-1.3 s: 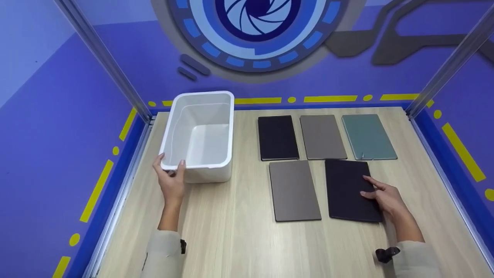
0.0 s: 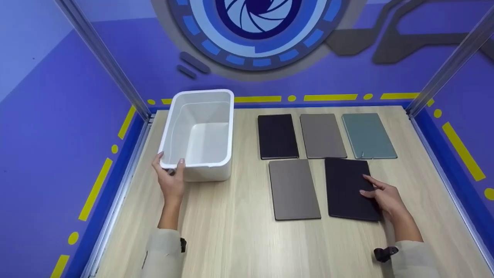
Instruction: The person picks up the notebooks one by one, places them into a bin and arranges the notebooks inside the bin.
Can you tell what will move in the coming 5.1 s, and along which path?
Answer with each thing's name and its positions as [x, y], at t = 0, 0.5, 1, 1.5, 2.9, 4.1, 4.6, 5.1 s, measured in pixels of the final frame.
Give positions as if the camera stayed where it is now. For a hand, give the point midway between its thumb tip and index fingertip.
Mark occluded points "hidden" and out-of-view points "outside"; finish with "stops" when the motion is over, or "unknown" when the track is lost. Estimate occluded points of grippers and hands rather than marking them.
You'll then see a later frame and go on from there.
black notebook: [350, 188] [351, 189] [351, 188] [351, 189] [354, 183] [342, 162] [338, 157] [327, 152]
right hand: [365, 186] [365, 186] [365, 185] [365, 185] [372, 175] [361, 155] [357, 152] [346, 147]

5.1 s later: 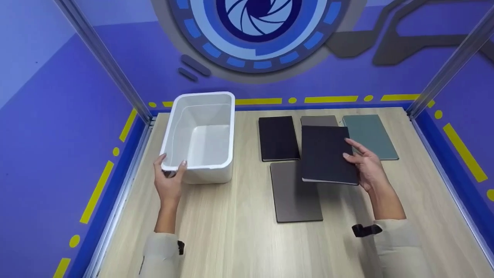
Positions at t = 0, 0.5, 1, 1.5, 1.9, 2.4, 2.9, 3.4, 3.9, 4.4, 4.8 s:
black notebook: [328, 154] [315, 152] [296, 149] [276, 143] [261, 139] [246, 138] [227, 133] [217, 126] [210, 129] [201, 129] [195, 132]
right hand: [347, 149] [332, 146] [314, 144] [295, 137] [281, 132] [265, 132] [247, 128] [238, 123] [230, 125] [220, 124] [214, 130]

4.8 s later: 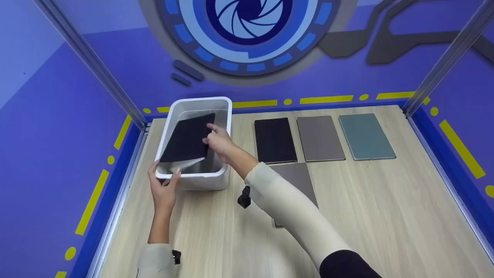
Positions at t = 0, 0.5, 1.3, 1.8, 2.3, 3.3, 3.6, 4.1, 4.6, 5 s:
black notebook: [190, 138] [209, 157] stops
gray-brown notebook: [300, 179] [300, 179] [300, 179] [300, 179] [300, 179] [300, 179] [300, 179] [293, 201] [288, 202] [291, 205]
right hand: [209, 135] [212, 133] [255, 130] [288, 139] [305, 158] [308, 193] [304, 195] [303, 193] [303, 192] [304, 189]

